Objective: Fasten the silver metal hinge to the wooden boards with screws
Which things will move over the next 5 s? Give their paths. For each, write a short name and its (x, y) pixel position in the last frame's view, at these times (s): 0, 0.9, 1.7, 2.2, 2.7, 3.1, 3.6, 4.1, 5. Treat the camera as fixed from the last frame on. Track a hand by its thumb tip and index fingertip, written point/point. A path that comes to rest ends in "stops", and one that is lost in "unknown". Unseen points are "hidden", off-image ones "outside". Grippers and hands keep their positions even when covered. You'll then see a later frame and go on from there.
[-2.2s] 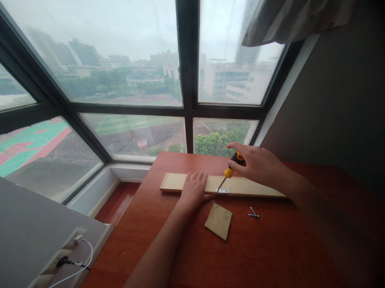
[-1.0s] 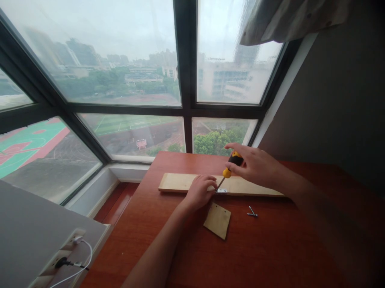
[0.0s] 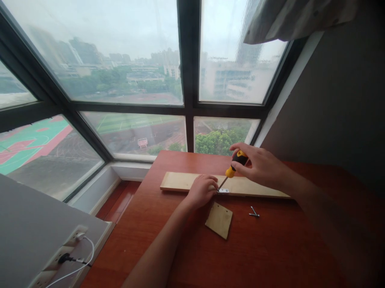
right hand: (234, 163)/(230, 152) (234, 161)/(232, 151) (241, 168)/(229, 151) (241, 166)/(229, 150) (240, 167)/(229, 149) (237, 163)/(230, 154) (238, 164)/(230, 156) (236, 162)/(229, 152) (233, 161)/(228, 148)

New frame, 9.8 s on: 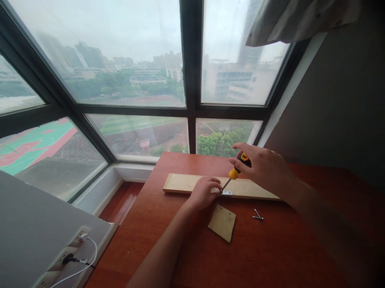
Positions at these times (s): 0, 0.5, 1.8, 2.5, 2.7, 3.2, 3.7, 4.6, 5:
yellow and black screwdriver: (233, 174) (233, 174) (232, 173) (232, 173) (229, 172) (230, 172) (229, 172) (229, 170) (231, 166)
right hand: (234, 160)/(234, 148) (234, 159)/(232, 150) (240, 165)/(230, 149) (232, 159)/(228, 150) (237, 164)/(225, 150) (237, 164)/(229, 156) (235, 163)/(229, 156) (233, 159)/(225, 149) (235, 153)/(232, 143)

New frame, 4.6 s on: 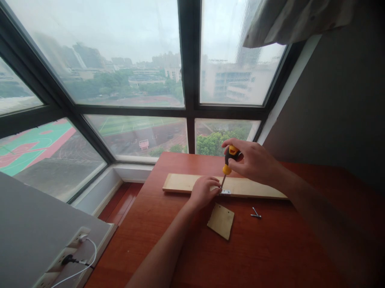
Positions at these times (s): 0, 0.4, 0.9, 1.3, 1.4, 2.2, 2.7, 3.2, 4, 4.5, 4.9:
yellow and black screwdriver: (227, 169) (229, 165) (258, 164) (255, 178) (255, 178) (258, 177) (264, 176) (256, 174) (248, 176) (242, 175) (237, 171)
silver screw: (221, 190) (220, 188) (225, 191) (233, 198) (234, 199) (250, 213) stops
left hand: (222, 190)/(223, 189) (222, 189)/(222, 188) (229, 192)/(231, 193) (249, 215)/(248, 217) (249, 214)/(249, 217) (236, 197)/(237, 200) (219, 199)/(219, 180) (218, 195)/(216, 181) (218, 196)/(216, 181) (219, 196)/(215, 181) (217, 199)/(214, 180)
right hand: (231, 159)/(223, 149) (232, 152)/(230, 143) (280, 158)/(281, 160) (274, 178)/(271, 181) (273, 179)/(271, 181) (277, 179)/(274, 181) (284, 171)/(283, 173) (266, 161)/(268, 164) (255, 161)/(259, 165) (243, 159)/(252, 163) (229, 151)/(247, 157)

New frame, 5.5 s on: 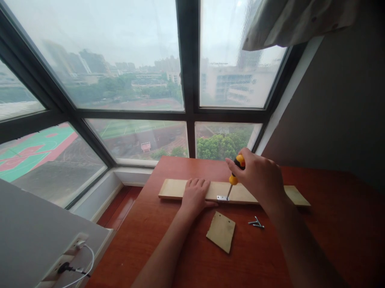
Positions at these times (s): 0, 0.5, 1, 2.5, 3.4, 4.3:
right hand: (229, 161)/(241, 162) (232, 164)/(245, 166) (236, 164)/(239, 161) (237, 168)/(239, 163) (238, 171)/(235, 156) (236, 169)/(233, 157)

